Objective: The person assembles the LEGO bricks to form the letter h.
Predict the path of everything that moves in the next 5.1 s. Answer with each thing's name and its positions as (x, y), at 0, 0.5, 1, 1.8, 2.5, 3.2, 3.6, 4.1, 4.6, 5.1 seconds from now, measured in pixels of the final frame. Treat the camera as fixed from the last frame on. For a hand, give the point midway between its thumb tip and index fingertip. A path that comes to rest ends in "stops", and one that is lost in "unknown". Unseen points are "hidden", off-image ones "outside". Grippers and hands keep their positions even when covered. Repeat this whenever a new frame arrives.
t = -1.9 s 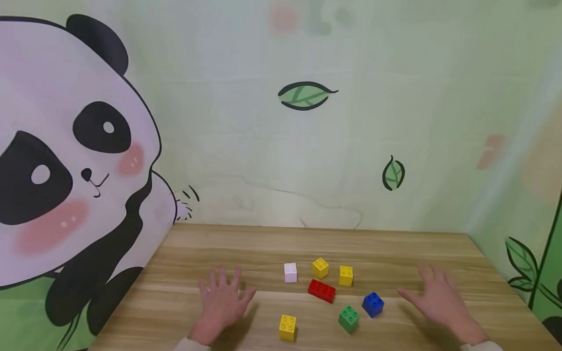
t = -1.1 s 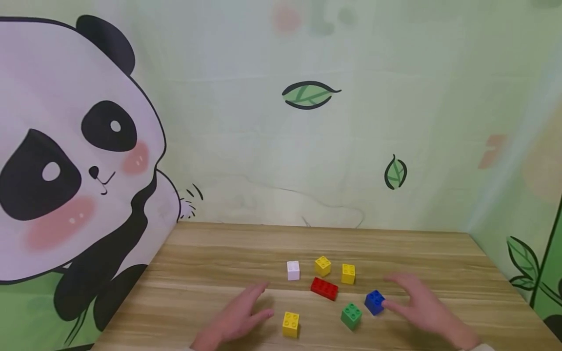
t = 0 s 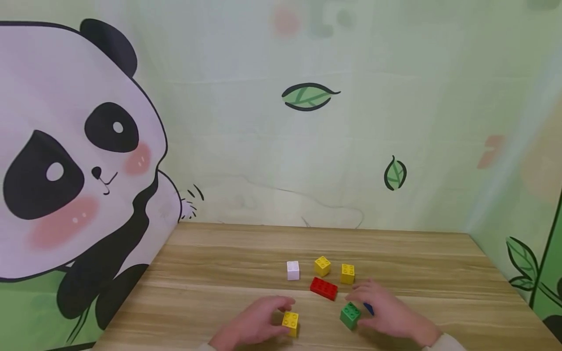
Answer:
yellow square brick: (291, 325) (291, 324) (294, 321) (296, 314) (297, 313) (296, 314) stops
green square brick: (350, 316) (350, 316) (345, 316) (328, 300) (314, 297) (303, 302) (299, 302) (295, 301) stops
right hand: (342, 301) (341, 302) (334, 303) (319, 287) (306, 284) (297, 290) (292, 292) (288, 290) stops

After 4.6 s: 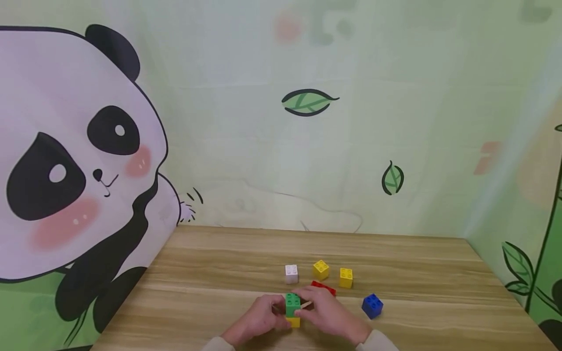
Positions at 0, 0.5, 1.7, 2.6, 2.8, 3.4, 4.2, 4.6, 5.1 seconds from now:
yellow square brick: (292, 322) (293, 322) (293, 322) (291, 322) (282, 318) (254, 305) (237, 298) stops
green square brick: (293, 305) (293, 305) (293, 306) (289, 304) (280, 300) (253, 289) (235, 282) stops
left hand: (287, 309) (287, 309) (289, 310) (287, 304) (279, 300) (252, 287) (236, 278) (242, 262) (263, 259)
right hand: (286, 294) (286, 294) (287, 295) (290, 294) (301, 290) (335, 283) (359, 281) (359, 285) (358, 293)

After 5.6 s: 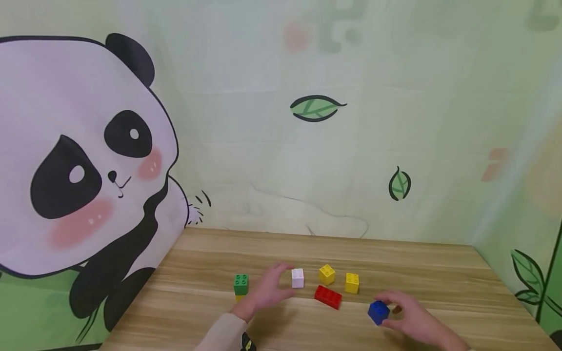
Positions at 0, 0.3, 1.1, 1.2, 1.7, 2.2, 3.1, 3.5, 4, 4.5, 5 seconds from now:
white square brick: (298, 278) (298, 278) (298, 277) (298, 278) (300, 283) (297, 289) (295, 292) stops
blue square brick: (378, 312) (379, 312) (379, 311) (379, 312) (379, 311) (373, 307) (331, 286) (317, 282) (309, 281) (304, 281) (300, 281)
left hand: (291, 271) (295, 269) (296, 265) (295, 267) (297, 276) (294, 283) stops
right hand: (365, 299) (364, 298) (366, 297) (365, 298) (365, 299) (361, 296) (322, 276) (309, 272) (302, 270) (299, 270) (295, 270)

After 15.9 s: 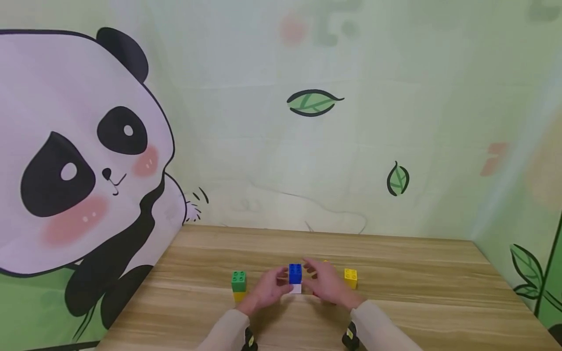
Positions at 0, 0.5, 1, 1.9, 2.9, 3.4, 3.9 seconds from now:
yellow square brick: (240, 296) (240, 296) (240, 296) (240, 297) (254, 304) (265, 310) (275, 313)
green square brick: (239, 281) (239, 281) (239, 281) (239, 281) (254, 287) (265, 294) (275, 296)
left hand: (288, 269) (278, 263) (261, 259) (242, 269) (254, 277) (265, 283) (273, 286)
right hand: (296, 262) (313, 270) (318, 281) stops

